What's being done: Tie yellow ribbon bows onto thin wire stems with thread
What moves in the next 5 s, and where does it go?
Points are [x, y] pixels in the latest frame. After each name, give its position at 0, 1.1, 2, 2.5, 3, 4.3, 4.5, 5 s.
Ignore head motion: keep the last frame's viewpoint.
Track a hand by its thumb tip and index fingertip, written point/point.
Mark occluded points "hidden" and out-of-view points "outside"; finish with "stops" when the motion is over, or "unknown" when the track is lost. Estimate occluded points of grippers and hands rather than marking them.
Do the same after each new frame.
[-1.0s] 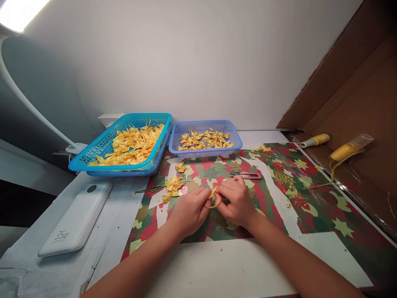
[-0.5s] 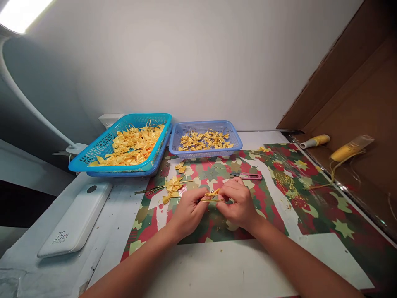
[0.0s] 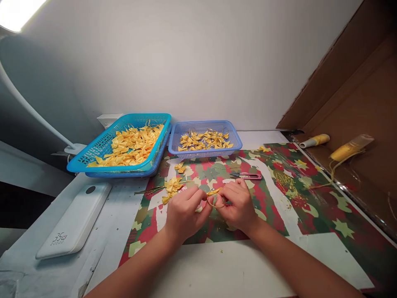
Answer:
yellow ribbon bow: [213, 192] [212, 196] [216, 200] [220, 206] [220, 200] [214, 194] [212, 191] [212, 190]
pink thread snips: [247, 175] [247, 175] [247, 175] [247, 175] [241, 176] [238, 174] [236, 170] [226, 196]
left hand: [208, 198]/[204, 207] [210, 199]/[205, 204] [213, 199]/[207, 201] [212, 202]/[211, 205] [210, 204]/[212, 204] [210, 196]/[204, 200] stops
right hand: [220, 195]/[223, 205] [219, 195]/[224, 206] [221, 191]/[216, 194] [226, 185]/[228, 194] [238, 178]/[236, 181] [242, 177]/[245, 183] [247, 174]/[241, 177] [226, 195]/[239, 207]

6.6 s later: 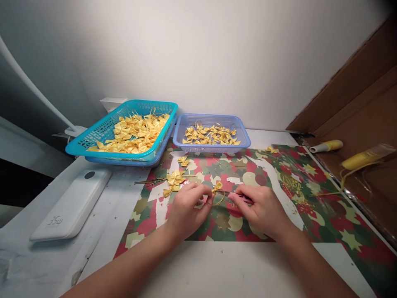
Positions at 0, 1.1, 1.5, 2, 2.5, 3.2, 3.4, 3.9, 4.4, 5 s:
pink thread snips: [236, 196] [239, 186] [247, 189] [257, 193] stops
left hand: [209, 196]/[210, 202] [213, 193]/[213, 193] [215, 196]/[215, 199] [195, 149]/[193, 132] [199, 178]/[203, 180] [215, 180]/[214, 185] [221, 191]/[218, 200] [222, 193]/[219, 200] [216, 184]/[217, 190] [215, 186]/[214, 193]
right hand: [231, 194]/[240, 206] [234, 184]/[236, 182] [225, 187]/[223, 195] [239, 172]/[237, 166] [211, 159]/[211, 163] [217, 183]/[217, 187] [220, 184]/[217, 184] [222, 183]/[224, 188] [222, 194]/[221, 200] [226, 189]/[225, 195]

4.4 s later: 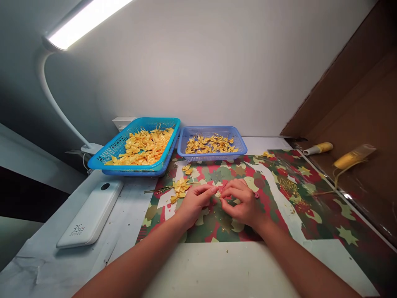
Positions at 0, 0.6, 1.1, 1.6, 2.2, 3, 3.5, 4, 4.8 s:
left hand: [218, 188]/[219, 194] [217, 190]/[217, 197] [219, 188]/[221, 190] [220, 198]/[221, 200] [222, 196]/[219, 201] [218, 195]/[214, 203] [215, 195]/[213, 206] [218, 198]/[213, 209] [216, 199]/[212, 207]
right hand: [224, 197]/[223, 202] [228, 192]/[227, 197] [225, 198]/[223, 203] [223, 197]/[222, 201] [221, 195]/[220, 194] [221, 193]/[225, 199] [221, 195]/[225, 201] stops

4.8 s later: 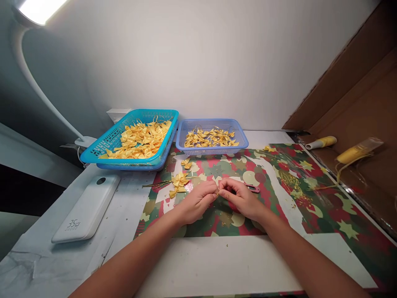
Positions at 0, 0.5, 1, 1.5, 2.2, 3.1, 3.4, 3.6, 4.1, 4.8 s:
short yellow thread piece: [218, 190] [216, 186] [217, 188] [216, 190] [218, 189] [215, 181] [217, 187] [218, 191] [216, 193] hidden
left hand: [216, 194]/[212, 202] [214, 189]/[210, 198] [214, 191]/[211, 199] [215, 192]/[211, 202] [217, 185]/[212, 195] [212, 184]/[202, 196] [218, 191]/[206, 202] [216, 191]/[205, 202] [213, 189]/[204, 201] [211, 184]/[200, 195]
right hand: [219, 189]/[223, 196] [220, 191]/[220, 193] [218, 191]/[222, 195] [217, 192]/[222, 197] [220, 187]/[226, 194] [221, 188]/[218, 183] [216, 191]/[218, 191] [222, 191]/[223, 193] [218, 194]/[219, 190] [225, 190]/[224, 183]

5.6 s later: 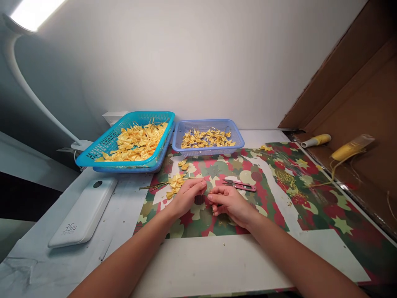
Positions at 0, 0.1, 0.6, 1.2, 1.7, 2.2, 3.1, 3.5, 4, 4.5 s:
left hand: [206, 181]/[198, 193] [205, 181]/[198, 193] [210, 187]/[201, 198] [209, 186]/[199, 197] [205, 183]/[196, 194] [205, 185]/[195, 194] [202, 184]/[194, 193] [202, 183]/[193, 192] [208, 183]/[209, 172] [210, 191]/[205, 204]
right hand: [206, 196]/[210, 199] [206, 200]/[210, 202] [210, 188]/[216, 196] [219, 195]/[218, 200] [220, 195]/[219, 200] [221, 195]/[222, 200] [221, 195]/[224, 200] [222, 195]/[224, 200] [218, 190]/[219, 193] [218, 199]/[221, 200]

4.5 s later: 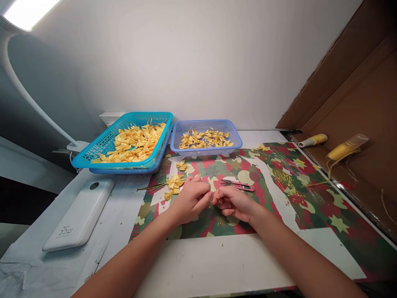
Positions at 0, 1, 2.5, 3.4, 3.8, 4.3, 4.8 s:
left hand: [209, 191]/[203, 205] [219, 192]/[221, 198] [207, 187]/[197, 199] [207, 185]/[197, 197] [207, 184]/[198, 198] [207, 185]/[197, 197] [203, 187]/[195, 196]
right hand: [217, 200]/[219, 201] [215, 188]/[219, 197] [219, 197]/[216, 202] [216, 199]/[215, 203] [212, 202]/[213, 202] [215, 200]/[218, 210] [218, 200]/[224, 210]

